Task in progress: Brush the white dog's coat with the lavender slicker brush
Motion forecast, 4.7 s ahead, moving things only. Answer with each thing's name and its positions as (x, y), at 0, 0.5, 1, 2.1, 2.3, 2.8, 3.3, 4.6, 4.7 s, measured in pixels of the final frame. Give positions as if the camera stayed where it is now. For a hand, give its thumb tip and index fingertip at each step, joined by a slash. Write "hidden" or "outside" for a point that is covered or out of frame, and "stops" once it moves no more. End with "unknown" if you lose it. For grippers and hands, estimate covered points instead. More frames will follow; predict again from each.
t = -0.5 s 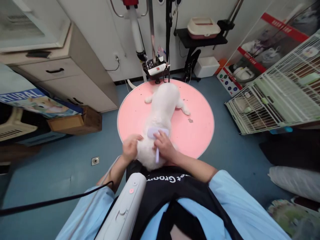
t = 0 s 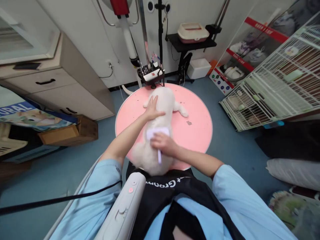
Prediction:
lavender slicker brush: (158, 138) (153, 144) (155, 118) (159, 140) (159, 157) (161, 154) (165, 154) (155, 160) (158, 140)
left hand: (165, 115)/(159, 96) (158, 96)/(159, 92) (151, 108)/(156, 109) (161, 116)/(156, 107) (163, 112)/(158, 109) (158, 106)/(155, 106) (161, 132)/(155, 121) (163, 117)/(158, 113) (163, 117)/(158, 113)
right hand: (150, 151)/(151, 154) (148, 142)/(150, 145) (148, 129)/(148, 134) (154, 153)/(151, 155) (156, 164)/(152, 166) (160, 165)/(159, 168) (162, 166)/(162, 169) (153, 164)/(155, 165) (153, 160)/(155, 163)

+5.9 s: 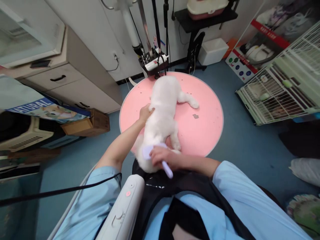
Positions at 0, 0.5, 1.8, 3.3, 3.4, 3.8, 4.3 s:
lavender slicker brush: (157, 155) (153, 154) (157, 140) (152, 167) (153, 147) (156, 145) (149, 173)
left hand: (154, 107)/(152, 108) (157, 108)/(155, 109) (165, 114)/(159, 114) (174, 109)/(175, 108) (174, 109)/(174, 108) (170, 109)/(169, 108) (162, 112)/(161, 109)
right hand: (152, 161)/(152, 164) (150, 162)/(149, 164) (146, 158)/(150, 158) (142, 167)/(145, 167) (143, 162)/(145, 163) (143, 166)/(147, 166) (148, 167)/(149, 166)

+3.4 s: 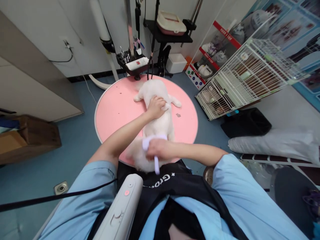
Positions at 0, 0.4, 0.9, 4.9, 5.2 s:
lavender slicker brush: (155, 147) (158, 145) (156, 174) (184, 162) (168, 143)
left hand: (166, 110)/(166, 108) (163, 109)/(162, 109) (155, 113)/(153, 110) unknown
right hand: (148, 164)/(150, 165) (149, 169)/(153, 167) (154, 168)/(154, 167) (185, 162)/(185, 160) (169, 147)/(171, 145)

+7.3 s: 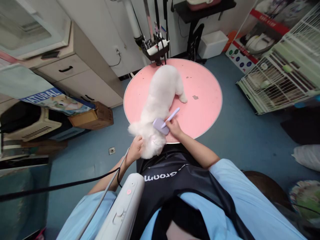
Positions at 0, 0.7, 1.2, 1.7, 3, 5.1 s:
lavender slicker brush: (163, 123) (167, 133) (180, 128) (182, 130) (186, 129) (190, 119)
left hand: (146, 143)/(146, 147) (150, 143)/(147, 146) (153, 142)/(151, 145) (152, 140)/(150, 145) (166, 141)/(167, 137) unknown
right hand: (165, 120)/(166, 120) (170, 127)/(172, 125) (177, 128)/(180, 129) (180, 128)/(181, 129) (189, 124)/(192, 123) (194, 117)/(192, 115)

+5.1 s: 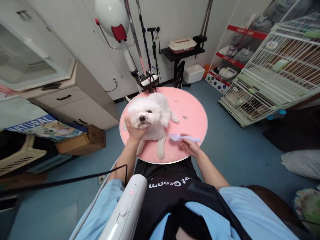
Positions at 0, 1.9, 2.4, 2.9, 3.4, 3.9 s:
lavender slicker brush: (181, 138) (149, 127) (152, 136) (160, 114) (154, 148) (179, 114)
white dog: hidden hidden (160, 110) (161, 114) (161, 118) (164, 118)
right hand: (184, 136)/(183, 134) (150, 140)/(147, 140) (151, 141)/(148, 141) (153, 139)/(151, 138) (156, 146)/(154, 146) (166, 134)/(164, 133)

